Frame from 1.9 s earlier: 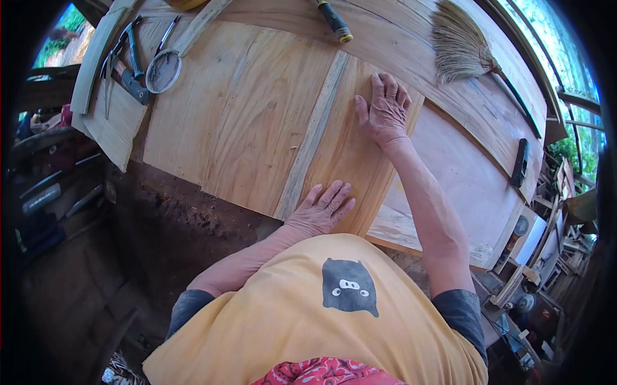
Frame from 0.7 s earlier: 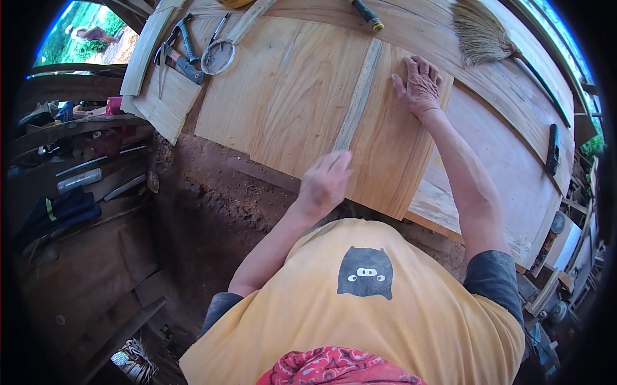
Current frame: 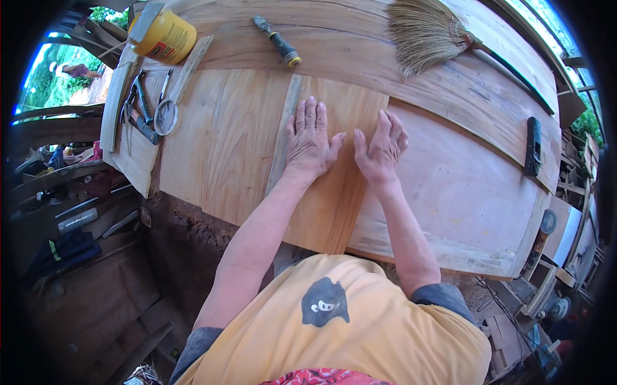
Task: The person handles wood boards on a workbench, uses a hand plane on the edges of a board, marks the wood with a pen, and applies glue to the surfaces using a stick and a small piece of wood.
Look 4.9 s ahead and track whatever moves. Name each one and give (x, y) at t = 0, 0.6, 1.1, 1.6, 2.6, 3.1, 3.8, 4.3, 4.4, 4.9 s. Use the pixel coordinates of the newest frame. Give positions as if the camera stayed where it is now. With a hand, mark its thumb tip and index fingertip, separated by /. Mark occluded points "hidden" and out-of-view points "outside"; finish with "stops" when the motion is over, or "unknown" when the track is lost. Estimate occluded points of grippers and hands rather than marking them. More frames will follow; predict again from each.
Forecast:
short wooden board with a pale edge: (326, 166) (335, 145) (337, 142) (336, 144) (336, 143) (336, 139) (326, 166) (328, 176) (321, 178) (327, 171)
right hand: (356, 131)/(380, 108) (353, 153)/(378, 129) (353, 156)/(376, 131) (353, 157)/(377, 131) (350, 152)/(375, 128) (353, 154)/(374, 129) (358, 120)/(385, 102) (367, 138)/(393, 127) (357, 146)/(384, 132) (364, 112)/(382, 93)

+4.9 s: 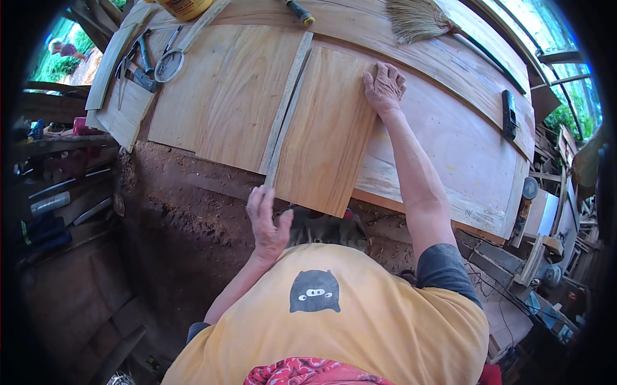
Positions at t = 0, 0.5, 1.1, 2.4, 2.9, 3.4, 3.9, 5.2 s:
short wooden board with a pale edge: (325, 128) (343, 155) (360, 173) (417, 151) (403, 130) (383, 146) (370, 154) (352, 143)
left hand: (292, 210)/(275, 190) (284, 194)/(287, 187) (296, 120)/(293, 110) (425, 131)/(434, 111) (321, 157)/(321, 141) (349, 170)/(349, 159) (342, 152)/(346, 153) (313, 120)/(330, 123)
right hand: (363, 73)/(378, 60) (407, 119)/(421, 117) (438, 221)/(416, 220) (471, 206)/(473, 195) (468, 163)/(461, 164) (443, 193)/(438, 195) (417, 213)/(409, 220) (383, 212)/(371, 220)

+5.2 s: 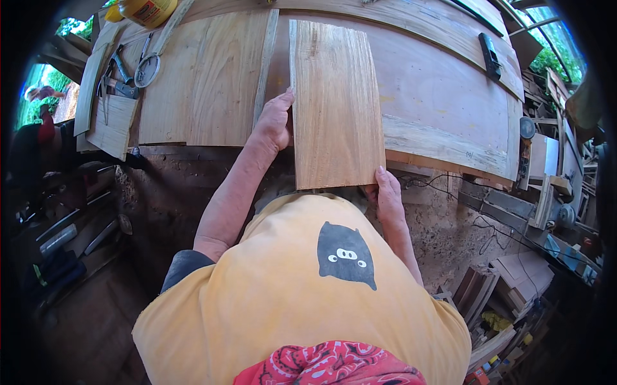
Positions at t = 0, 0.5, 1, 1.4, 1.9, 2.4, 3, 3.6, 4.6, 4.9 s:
short wooden board with a pale edge: (335, 101) (335, 100) (355, 80) (362, 76) (320, 87) (306, 75) (306, 78) (309, 77) (311, 90) (316, 91)
left hand: (292, 86)/(310, 86) (291, 82)/(308, 84) (335, 63)/(346, 56) (348, 56)/(360, 56) (314, 144)/(317, 118) (307, 148)/(314, 114) (319, 147)/(318, 109) (324, 154)/(319, 116) (291, 141)/(295, 136) (301, 149)/(309, 149)
right hand: (381, 164)/(371, 175) (379, 164)/(368, 173) (369, 158)/(353, 170) (368, 158)/(349, 168) (355, 148)/(353, 163) (364, 112)/(377, 108) (335, 76)/(358, 63) (334, 62)/(359, 48) (353, 83)/(364, 77) (344, 93)/(363, 77)

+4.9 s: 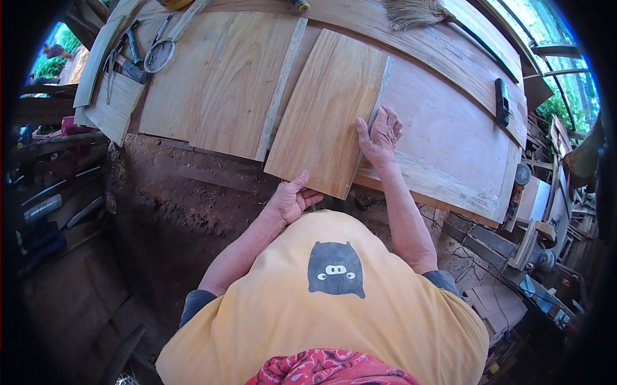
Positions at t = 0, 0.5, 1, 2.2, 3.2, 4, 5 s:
short wooden board with a pale edge: (330, 112) (322, 97) (324, 100) (320, 100) (299, 102) (359, 125) (326, 99)
left hand: (305, 168)/(312, 168) (304, 154)/(318, 163) (305, 154)/(315, 160) (294, 163)/(298, 164) (238, 146)/(228, 125) (348, 206)/(363, 178) (326, 157)/(338, 133)
right hand: (358, 119)/(379, 106) (350, 94)/(375, 83) (349, 95)/(375, 83) (352, 107)/(370, 94) (360, 86)/(375, 32) (397, 110)/(388, 114) (357, 91)/(376, 90)

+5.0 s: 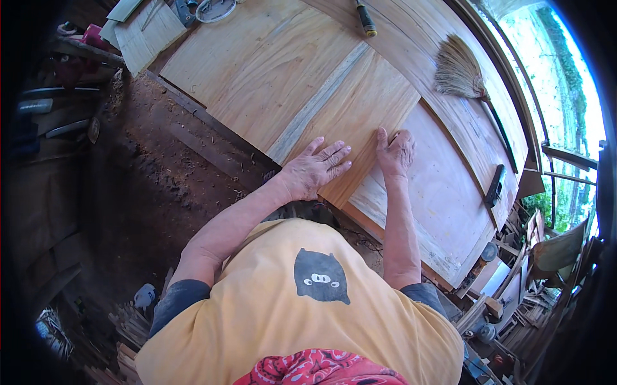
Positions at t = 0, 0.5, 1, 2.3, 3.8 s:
left hand: (329, 176)/(349, 159) (329, 190)/(345, 162) (316, 196)/(332, 174) (315, 197)/(333, 176) (298, 183)/(320, 178)
right hand: (379, 127)/(395, 134) (372, 105)/(390, 91) (351, 103)/(366, 80) (351, 105)/(359, 85) (408, 96)/(416, 105)

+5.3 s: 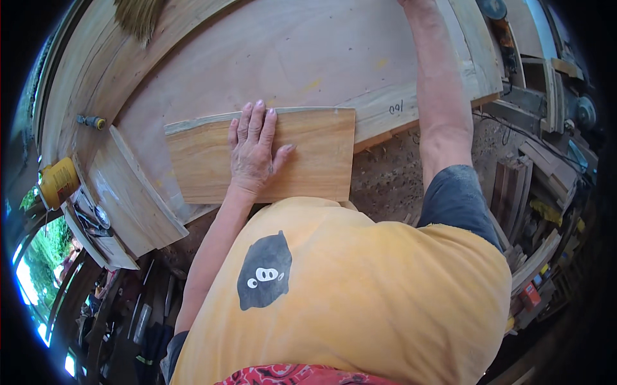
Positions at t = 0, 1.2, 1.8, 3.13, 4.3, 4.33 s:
short wooden board with a pale edge: (265, 156) (261, 76) (251, 196) (252, 191) (248, 187) (247, 186)
black-topped wooden hand plane: hidden (392, 245) (350, 252) (351, 252) (356, 234) (357, 225)
left hand: (290, 144)/(273, 108) (272, 61)/(272, 29) (275, 219)/(304, 206) (268, 216)/(293, 194) (274, 216)/(291, 190) (274, 216)/(290, 190)
right hand: outside (416, 252)/(388, 205) (373, 250)/(356, 229) (373, 245)/(355, 224) (373, 216)/(354, 202) (373, 204)/(354, 194)

